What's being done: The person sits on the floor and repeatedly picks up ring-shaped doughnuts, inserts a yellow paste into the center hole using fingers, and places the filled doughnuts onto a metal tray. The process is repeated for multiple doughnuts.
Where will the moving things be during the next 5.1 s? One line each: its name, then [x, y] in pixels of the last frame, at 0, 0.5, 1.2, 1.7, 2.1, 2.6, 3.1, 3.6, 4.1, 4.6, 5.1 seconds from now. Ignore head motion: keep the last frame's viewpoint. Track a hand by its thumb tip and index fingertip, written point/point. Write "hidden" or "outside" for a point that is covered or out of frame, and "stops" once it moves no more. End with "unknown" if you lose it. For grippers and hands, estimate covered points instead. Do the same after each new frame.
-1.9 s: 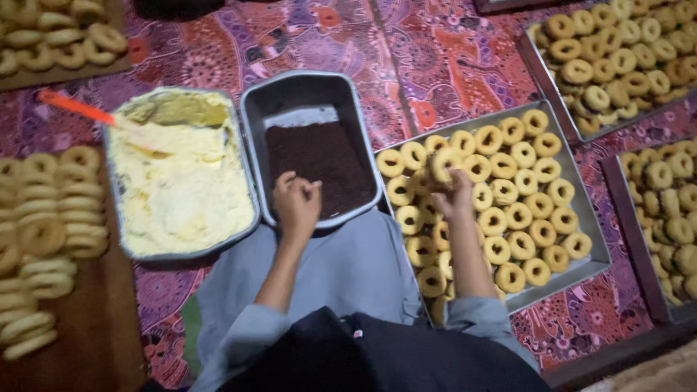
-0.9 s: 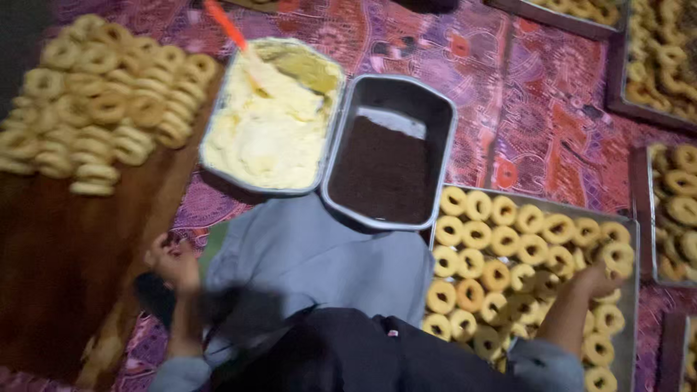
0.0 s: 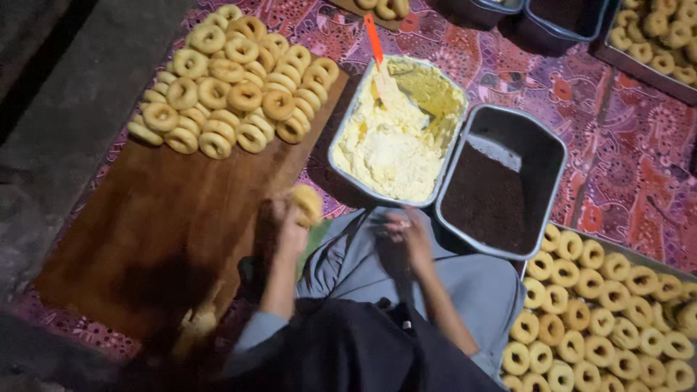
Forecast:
ring doughnut: [302, 207] [346, 232] [356, 236] [371, 247] [345, 222] [369, 217] [359, 214] [365, 213] [462, 211] [489, 206] [654, 344]
ring doughnut: [306, 201] [393, 232] [373, 230] [411, 166] [398, 170] [403, 175] [392, 186] [380, 203] [497, 223] [487, 216] [641, 343]
left hand: [296, 203]/[293, 196] [339, 223]/[338, 215] [329, 217]/[360, 211] [352, 226]/[378, 225] [327, 213]/[341, 211] [367, 212]/[366, 208] [341, 210]/[356, 201] [353, 209]/[367, 200] [453, 217]/[457, 208] [458, 204]/[470, 201] [431, 209]/[431, 206]
right hand: [407, 225]/[405, 209] [411, 224]/[396, 214] [373, 245]/[376, 227] [403, 189]/[407, 171] [395, 187]/[394, 174] [401, 191]/[400, 176] [385, 202]/[383, 187] [391, 218]/[387, 204] [501, 232]/[499, 223] [502, 218]/[521, 207] [658, 354]/[652, 345]

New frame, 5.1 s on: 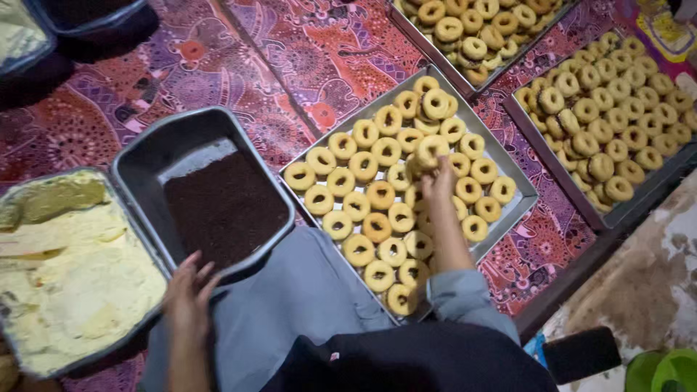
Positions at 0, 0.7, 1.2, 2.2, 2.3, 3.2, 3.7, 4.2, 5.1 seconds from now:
ring doughnut: [432, 151] [455, 130] stops
ring doughnut: [426, 161] [453, 138] hidden hidden hidden hidden hidden hidden hidden
row of ring doughnuts: hidden hidden hidden hidden hidden [2, 354] outside outside [11, 322]
left hand: [185, 273]/[192, 262] outside outside outside outside outside [94, 389]/[103, 359] outside [61, 277]/[54, 268]
right hand: [442, 153]/[436, 150] [452, 134]/[467, 137] [316, 228]/[320, 216] [267, 262]/[264, 251] [264, 264]/[261, 253] [297, 250]/[296, 239] [307, 250]/[308, 239] [295, 245]/[296, 235] [302, 238]/[304, 230]

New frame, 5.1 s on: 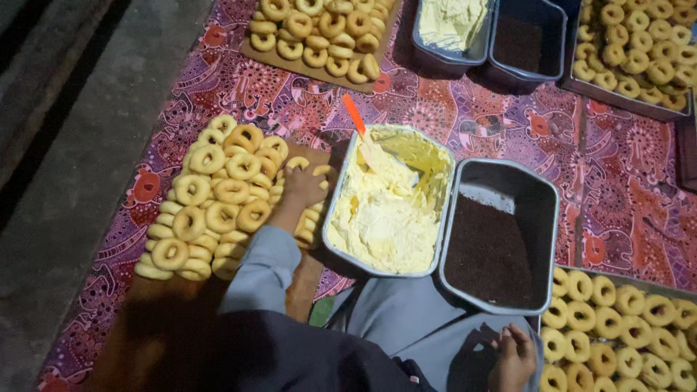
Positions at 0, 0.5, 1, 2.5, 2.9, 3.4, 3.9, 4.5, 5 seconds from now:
ring doughnut: hidden hidden [314, 289] [340, 283] [390, 294] [475, 263] [498, 266] outside [687, 343]
ring doughnut: hidden hidden [347, 284] [358, 275] [419, 285] [498, 272] [480, 271] [676, 346] hidden
ring doughnut: [322, 175] [303, 263] [287, 279] stops
row of ring doughnuts: [283, 191] [245, 276] [232, 304] stops
left hand: [324, 189]/[323, 179] [309, 283]/[299, 266] [298, 286]/[312, 272] [321, 273]/[339, 264] [368, 282]/[384, 270] [463, 268]/[461, 256] [460, 258]/[471, 251] [358, 297]/[356, 287] [269, 338]/[250, 337]
right hand: [508, 329]/[511, 323] [501, 337]/[505, 330] [387, 308]/[388, 285] [370, 283]/[364, 272] [417, 304]/[415, 290] [508, 277]/[503, 269] [512, 273]/[527, 258] outside/[695, 335] [674, 339]/outside

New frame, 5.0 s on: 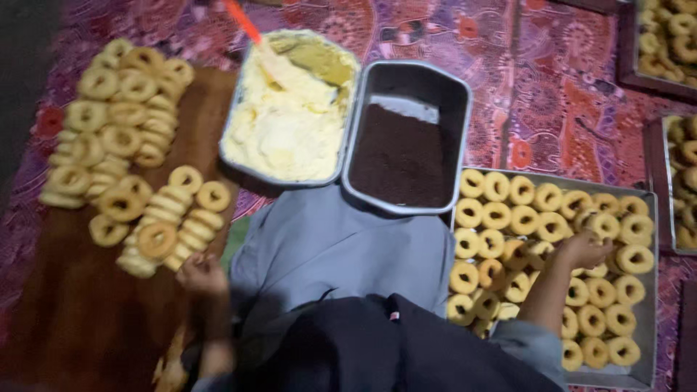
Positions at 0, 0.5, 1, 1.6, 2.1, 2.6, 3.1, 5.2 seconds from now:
golden-brown ring doughnut: [157, 241] [157, 241] [119, 198] [242, 214] [256, 199] [268, 195] [367, 171] [573, 211]
golden-brown ring doughnut: [121, 205] [121, 205] [128, 192] [259, 208] [244, 180] [275, 161] [406, 179] hidden
ring doughnut: hidden hidden hidden hidden hidden hidden [186, 263] [227, 242]
ring doughnut: hidden hidden hidden hidden hidden hidden [192, 252] [231, 235]
left hand: [209, 252]/[191, 252] [199, 239]/[176, 245] [148, 195]/[107, 197] [242, 200]/[247, 196] [246, 188]/[269, 180] [254, 195]/[275, 181] [364, 171]/[366, 167] [233, 250]/[208, 249]
right hand: [594, 222]/[618, 233] [424, 205]/[437, 196] [414, 214]/[423, 206] [274, 216]/[279, 200] [271, 191]/[264, 178] [286, 180]/[279, 167] [410, 182]/[414, 174] [342, 219]/[347, 200]

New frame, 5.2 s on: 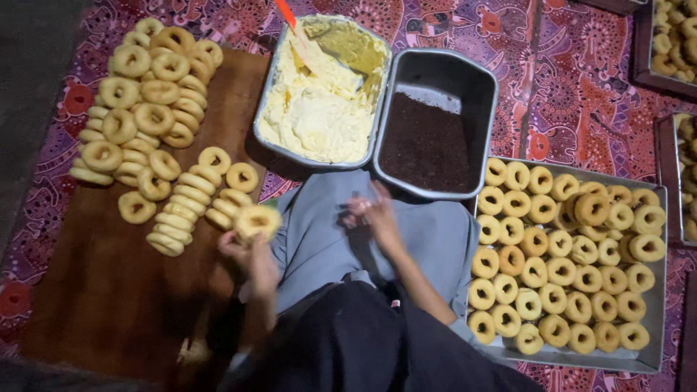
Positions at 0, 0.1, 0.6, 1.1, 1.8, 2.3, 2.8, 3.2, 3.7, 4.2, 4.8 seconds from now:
ring doughnut: [255, 226] [298, 222] [302, 196] [300, 184] [304, 187] [359, 175] [420, 155] [436, 153] [559, 197] stops
ring doughnut: [259, 220] [307, 213] [295, 179] [303, 161] [309, 174] [385, 171] [454, 165] [436, 162] [556, 203] [557, 207] hidden
ring doughnut: hidden hidden hidden hidden [226, 225] [226, 225] [226, 225] [226, 225] [226, 225] [225, 209] [297, 202]
ring doughnut: hidden hidden hidden hidden [233, 214] [233, 214] [233, 214] [233, 214] [233, 214] [233, 199] [323, 193]
left hand: [260, 235]/[235, 233] [302, 231]/[278, 221] [286, 182]/[299, 175] [279, 179]/[298, 170] [290, 177]/[306, 167] [348, 173]/[360, 164] [419, 157]/[416, 155] [416, 158]/[426, 152] [346, 178]/[345, 170] [244, 207]/[205, 212] [290, 202]/[285, 196]
right hand: [371, 207]/[373, 189] [328, 212]/[329, 200] [313, 196]/[302, 177] [314, 171]/[307, 158] [323, 184]/[314, 173] [390, 188]/[386, 175] [466, 169]/[461, 160] [451, 159]/[467, 141] [564, 198]/[563, 201] [541, 211]/[564, 215] [322, 190]/[324, 182]

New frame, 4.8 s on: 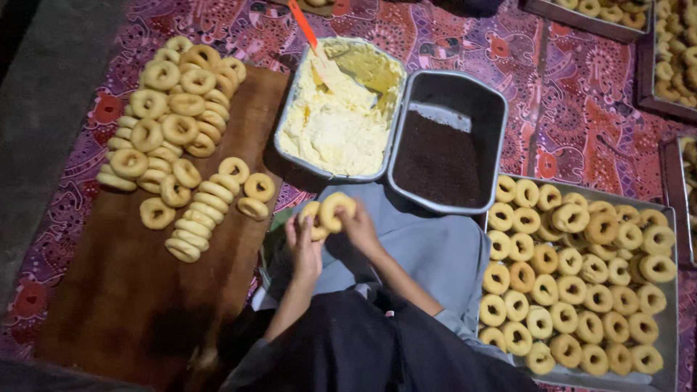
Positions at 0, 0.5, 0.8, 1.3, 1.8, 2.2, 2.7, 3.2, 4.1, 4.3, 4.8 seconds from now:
ring doughnut: [313, 219] [310, 198] [311, 199] [315, 197] [386, 192] [438, 175] [463, 162] [548, 212] [535, 207] stops
ring doughnut: [338, 210] [338, 155] [328, 162] [337, 164] [408, 175] [465, 184] [451, 175] [538, 220] hidden hidden hidden
ring doughnut: [253, 208] [253, 208] [253, 208] [253, 208] [253, 208] [253, 208] [253, 208] [253, 208] [258, 205] [332, 253] [322, 228]
ring doughnut: [259, 187] [259, 187] [259, 187] [259, 187] [259, 187] [259, 187] [259, 187] [259, 187] [266, 193] [336, 226] [331, 191]
left hand: [306, 219]/[300, 212] [290, 195]/[307, 191] [291, 193]/[308, 186] [295, 196]/[310, 186] [367, 188]/[378, 183] [431, 183]/[428, 178] [435, 167]/[447, 164] [299, 204]/[291, 194] [275, 198]/[261, 193] [324, 246]/[323, 231] [307, 217]/[320, 215]
right hand: [337, 207]/[338, 200] [335, 172]/[333, 161] [331, 184]/[324, 173] [335, 180]/[332, 169] [414, 182]/[416, 173] [477, 190]/[473, 180] [471, 171]/[485, 159] [555, 215]/[547, 215] [388, 204]/[386, 194] [349, 224]/[344, 215] [336, 209]/[337, 192]

